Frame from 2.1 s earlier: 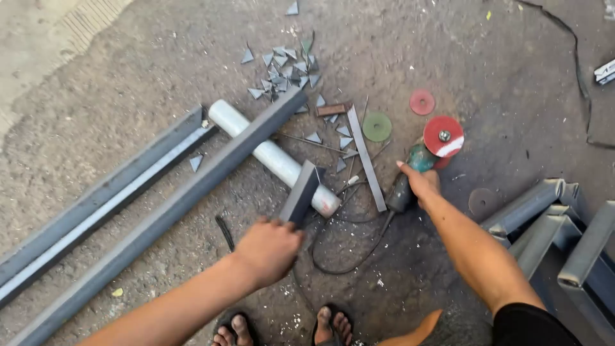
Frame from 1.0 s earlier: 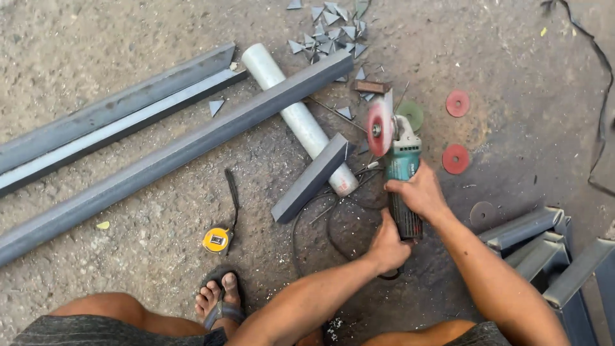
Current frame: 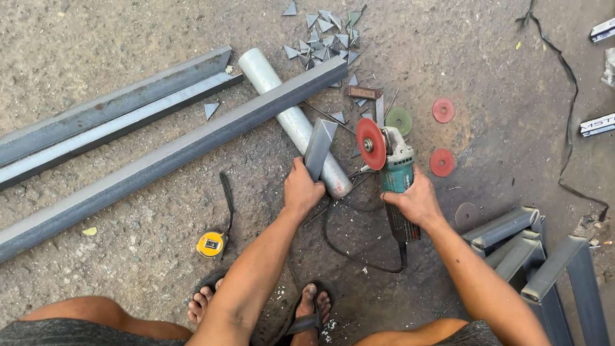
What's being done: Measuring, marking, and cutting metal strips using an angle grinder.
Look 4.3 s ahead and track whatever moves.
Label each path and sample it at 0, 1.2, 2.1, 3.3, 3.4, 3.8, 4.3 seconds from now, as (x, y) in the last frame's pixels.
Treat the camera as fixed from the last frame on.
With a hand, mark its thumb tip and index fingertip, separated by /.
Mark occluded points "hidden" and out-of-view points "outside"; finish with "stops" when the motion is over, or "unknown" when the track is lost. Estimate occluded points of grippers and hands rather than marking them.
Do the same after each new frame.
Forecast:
teal angle grinder with red disc: (397, 176) (382, 180) (382, 176) (378, 170) (378, 170) (378, 167) (376, 164)
right hand: (384, 196)/(399, 176) (371, 202)/(387, 181) (374, 199)/(385, 179) (366, 195)/(380, 171) (366, 194)/(380, 170) (368, 191)/(381, 169) (367, 189)/(380, 167)

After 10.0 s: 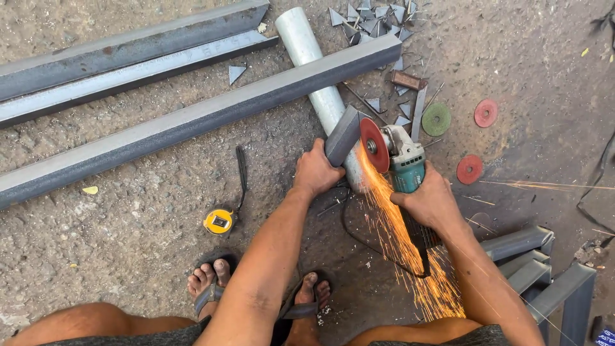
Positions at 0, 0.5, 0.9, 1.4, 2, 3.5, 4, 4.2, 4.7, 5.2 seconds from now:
teal angle grinder with red disc: (407, 174) (407, 173) (407, 169) (405, 173) (406, 171) (402, 165) (403, 162) (402, 165) stops
right hand: (393, 198)/(414, 176) (391, 196)/(414, 171) (386, 194)/(408, 169) (386, 199)/(409, 173) (388, 195)/(409, 170) (385, 190)/(407, 164) (384, 185)/(407, 159) (383, 189)/(408, 166) (388, 188)/(409, 162) (385, 190)/(405, 166)

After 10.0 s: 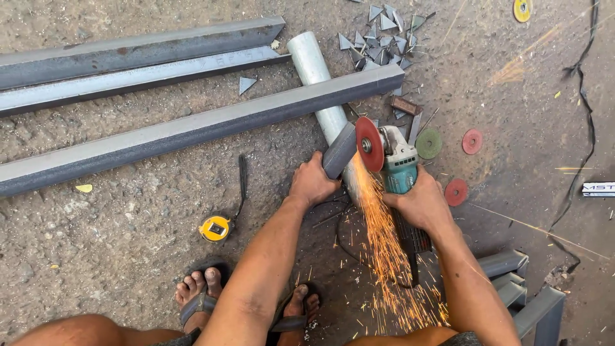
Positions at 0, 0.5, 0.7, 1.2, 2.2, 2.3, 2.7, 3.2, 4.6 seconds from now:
teal angle grinder with red disc: (400, 177) (400, 175) (400, 168) (404, 170) (405, 171) (404, 167) (413, 177) (463, 203) (442, 219)
left hand: (340, 184)/(326, 168) (340, 184)/(326, 167) (338, 184)/(326, 167) (341, 185)/(329, 166) (342, 186)/(328, 168) (341, 187)/(328, 167) (340, 183)/(324, 165) (350, 173)/(344, 153) (354, 166)/(343, 156)
right hand: (381, 201)/(401, 176) (381, 200)/(402, 175) (382, 191)/(402, 166) (381, 198)/(404, 171) (388, 195)/(408, 172) (388, 196)/(408, 173) (397, 199)/(413, 179) (446, 221)/(459, 205) (430, 241)/(439, 222)

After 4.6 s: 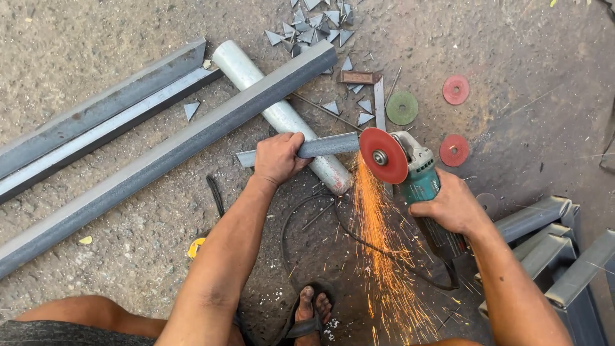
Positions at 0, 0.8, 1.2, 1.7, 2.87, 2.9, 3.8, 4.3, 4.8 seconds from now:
teal angle grinder with red disc: (420, 185) (420, 180) (420, 179) (419, 176) (418, 173) (418, 174) (417, 180) (416, 170) (416, 167)
right hand: (411, 212)/(420, 189) (409, 209)/(418, 186) (409, 207)/(418, 183) (408, 204)/(417, 181) (409, 202)/(416, 178) (410, 202)/(417, 178) (409, 212)/(417, 187) (410, 199)/(416, 177) (407, 196)/(414, 175)

